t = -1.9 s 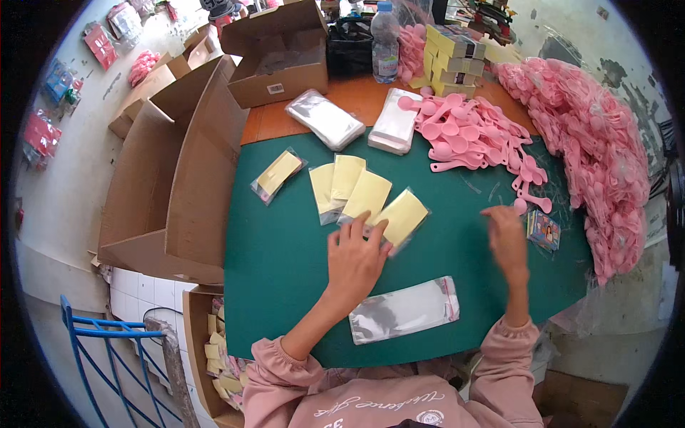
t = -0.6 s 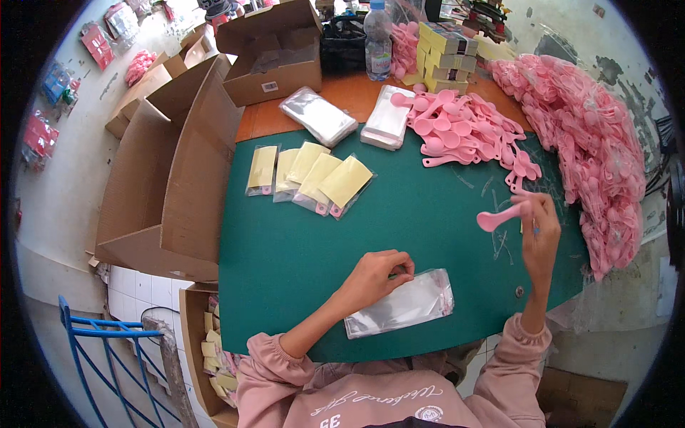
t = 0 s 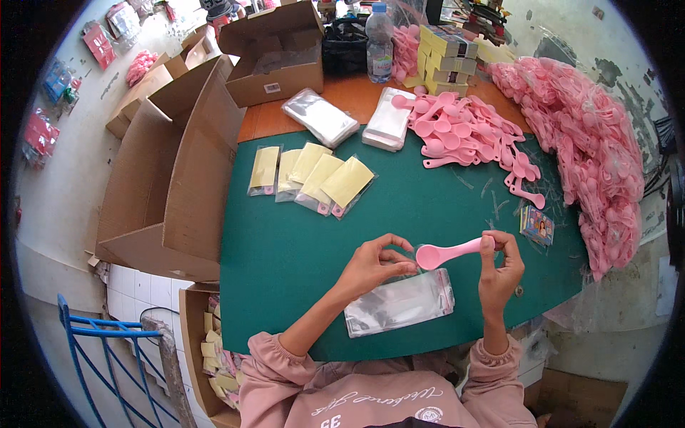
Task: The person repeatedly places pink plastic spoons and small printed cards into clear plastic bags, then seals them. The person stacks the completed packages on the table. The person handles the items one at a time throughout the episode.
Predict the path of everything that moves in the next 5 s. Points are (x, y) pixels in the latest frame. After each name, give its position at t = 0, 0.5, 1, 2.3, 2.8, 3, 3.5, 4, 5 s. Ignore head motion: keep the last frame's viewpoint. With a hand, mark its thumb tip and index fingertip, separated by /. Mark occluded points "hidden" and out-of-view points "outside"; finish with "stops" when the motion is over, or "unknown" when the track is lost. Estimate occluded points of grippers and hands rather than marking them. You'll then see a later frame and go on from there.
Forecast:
pink plastic spoon: (449, 251) (445, 248) (430, 257) (373, 244) (388, 256) (390, 268) (404, 242) (423, 210) (414, 224)
clear plastic bag: (394, 289) (395, 281) (415, 264) (384, 218) (395, 245) (403, 254) (417, 236) (418, 205) (406, 210)
printed card with yellow back: (537, 225) (537, 225) (537, 225) (542, 221) (448, 230) (435, 245) (407, 233) (412, 193) (408, 198)
left hand: (413, 266)/(409, 251) (410, 261)/(408, 246) (420, 259)/(420, 248) (376, 202)/(392, 209) (408, 229)/(412, 232) (416, 245)/(420, 239) (387, 246)/(400, 207) (386, 220)/(382, 203) (389, 243)/(387, 223)
right hand: (486, 237)/(486, 236) (485, 234)/(484, 233) (448, 237)/(453, 229) (562, 213)/(567, 214) (474, 213)/(478, 210) (454, 227)/(458, 221) (434, 231)/(435, 226) (430, 211)/(432, 194) (394, 257)/(399, 251)

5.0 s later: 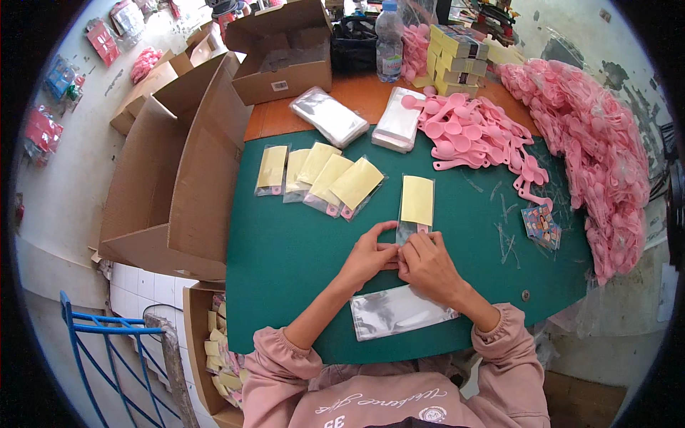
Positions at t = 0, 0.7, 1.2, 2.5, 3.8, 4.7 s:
pink plastic spoon: (423, 227) (417, 230) (426, 231) (421, 239) (314, 207) (314, 207)
clear plastic bag: (415, 212) (410, 216) (420, 224) (410, 213) (342, 203) (342, 203)
printed card with yellow back: (417, 200) (411, 201) (421, 204) (409, 207) (347, 203) (347, 203)
clear plastic bag: hidden hidden hidden (406, 308) (416, 304) (412, 291)
pink plastic spoon: hidden hidden hidden hidden (499, 181) (476, 188)
left hand: (397, 245)/(396, 224) (397, 247)/(403, 242) (394, 245)/(402, 231) (397, 235)/(389, 235) (417, 291)/(420, 271) (414, 288)/(414, 279)
right hand: (403, 260)/(407, 254) (486, 216)/(476, 195) (434, 247)/(434, 237) (430, 238)/(426, 224) (467, 188)/(465, 164) (465, 252)/(458, 248)

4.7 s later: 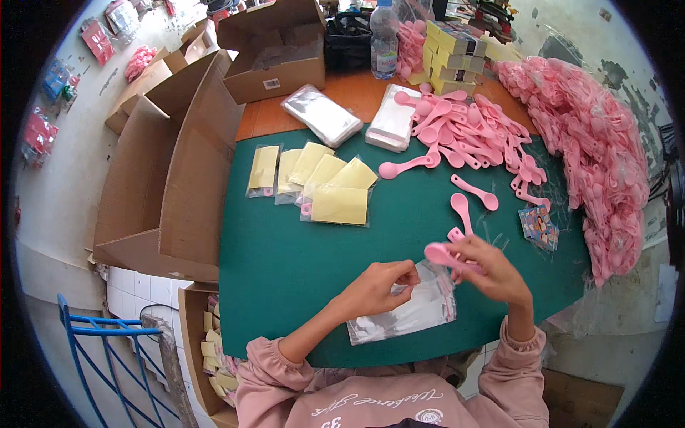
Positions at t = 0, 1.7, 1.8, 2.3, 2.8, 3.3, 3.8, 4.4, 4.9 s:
pink plastic spoon: (454, 260) (376, 275) (376, 274) (379, 277) (398, 282) (410, 245) (402, 230) hidden hidden
clear plastic bag: (407, 294) (394, 252) (393, 251) (393, 261) (407, 272) (425, 241) (399, 214) (404, 214) (400, 226)
printed card with yellow back: (538, 228) (538, 227) (537, 225) (463, 222) (418, 260) (411, 235) (403, 201) (405, 202) (400, 216)
left hand: (409, 291)/(409, 282) (393, 238)/(410, 242) (393, 239)/(409, 242) (407, 240)/(418, 247) (419, 263)/(422, 226) (381, 247)/(385, 220) (378, 248)/(374, 228) (379, 250)/(372, 215) (382, 260)/(379, 225)
right hand: (462, 256)/(455, 252) (550, 205)/(554, 203) (550, 208)/(554, 207) (490, 217)/(495, 206) (425, 270)/(432, 258) (441, 240)/(440, 233) (403, 265)/(401, 248) (389, 260)/(393, 249) (392, 280)/(395, 269)

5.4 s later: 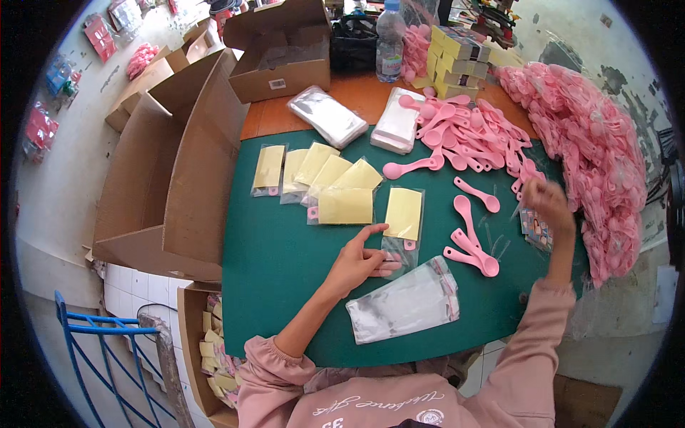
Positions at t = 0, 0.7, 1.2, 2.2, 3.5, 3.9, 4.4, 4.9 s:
clear plastic bag: (401, 228) (410, 223) (411, 218) (403, 223) stops
pink plastic spoon: (466, 215) (466, 215) (466, 215) (468, 214) (462, 263) (455, 272) (453, 264) (431, 282)
clear plastic bag: hidden hidden (414, 301) (414, 301) (401, 302) (398, 301) (395, 305) (406, 297)
left hand: (385, 253)/(386, 228) (391, 258)/(397, 246) (394, 260)/(387, 255) (405, 277)/(410, 255) (415, 280)/(416, 268) (414, 282)/(417, 267) (411, 276)/(419, 265) (415, 279)/(424, 279)
right hand: (525, 199)/(526, 199) (422, 260)/(422, 251) (424, 256)/(426, 255) (468, 236)/(477, 225) (476, 262)/(501, 254) (470, 267)/(491, 260) (468, 256)/(484, 253) (450, 263)/(460, 256)

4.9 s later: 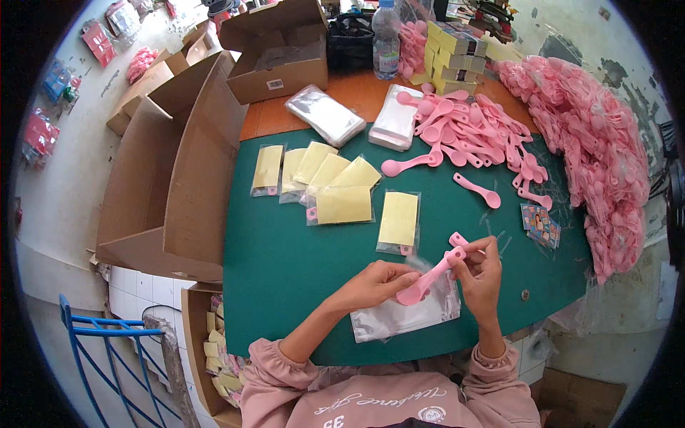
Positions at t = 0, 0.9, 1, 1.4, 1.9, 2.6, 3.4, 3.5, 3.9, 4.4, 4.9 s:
pink plastic spoon: (429, 278) (382, 299) (383, 299) (375, 278) (377, 266) (377, 282) (423, 210) (420, 216) (408, 237) stops
clear plastic bag: (405, 294) (390, 286) (393, 284) (390, 268) (389, 263) (390, 273) (434, 208) (412, 209) (397, 218) (396, 217) (404, 216)
printed card with yellow back: (541, 225) (539, 223) (540, 222) (541, 201) (440, 235) (400, 269) (424, 204) (404, 197) (396, 206) stops
left hand: (415, 276)/(425, 275) (409, 261)/(425, 271) (408, 259)/(424, 269) (406, 240)/(417, 249) (407, 232)/(411, 244) (407, 250)/(409, 232) (385, 234)/(381, 210) (386, 239)/(389, 221) (383, 261)/(373, 231) (384, 253)/(368, 221) (389, 250)/(397, 250)
right hand: (451, 259)/(461, 252) (547, 215)/(555, 209) (550, 215)/(560, 209) (554, 198)/(557, 197) (457, 226)/(461, 218) (418, 263)/(412, 248) (441, 215)/(445, 212) (426, 231)/(427, 213) (399, 278)/(398, 264) (394, 271)/(396, 264) (516, 190)/(522, 168)

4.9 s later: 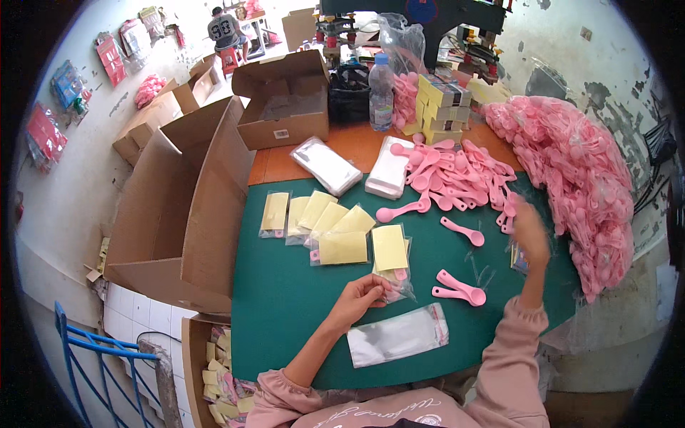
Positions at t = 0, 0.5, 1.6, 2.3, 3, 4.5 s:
packaged spoon with yellow card: (274, 214) (274, 214) (274, 214) (278, 210) (339, 220) hidden
packaged spoon with yellow card: (295, 218) (295, 218) (295, 218) (295, 218) (346, 215) hidden
packaged spoon with yellow card: (316, 210) (316, 210) (316, 210) (316, 210) (355, 216) hidden
clear plastic bag: (339, 248) (339, 248) (339, 248) (339, 248) (343, 267) hidden
printed card with yellow back: (344, 248) (344, 248) (344, 248) (344, 248) (343, 267) hidden
clear plastic bag: (383, 259) (383, 259) (383, 259) (383, 259) (355, 278) hidden
clear plastic bag: (393, 258) (395, 259) (389, 256) (390, 255) (374, 244) hidden
printed card with yellow back: (390, 247) (393, 247) (388, 251) (390, 251) (374, 238) hidden
bunch of packaged spoons: hidden hidden hidden hidden (357, 248) (196, 347)
left hand: (382, 288)/(389, 287) (382, 291)/(383, 277) (381, 281)/(372, 279) (297, 222)/(281, 210) (350, 246)/(333, 221) (211, 368)/(197, 351)
right hand: (498, 228)/(503, 207) (413, 283)/(416, 273) (408, 273)/(409, 266) (403, 267)/(419, 245) (352, 263)/(373, 230) (427, 284)/(423, 261)

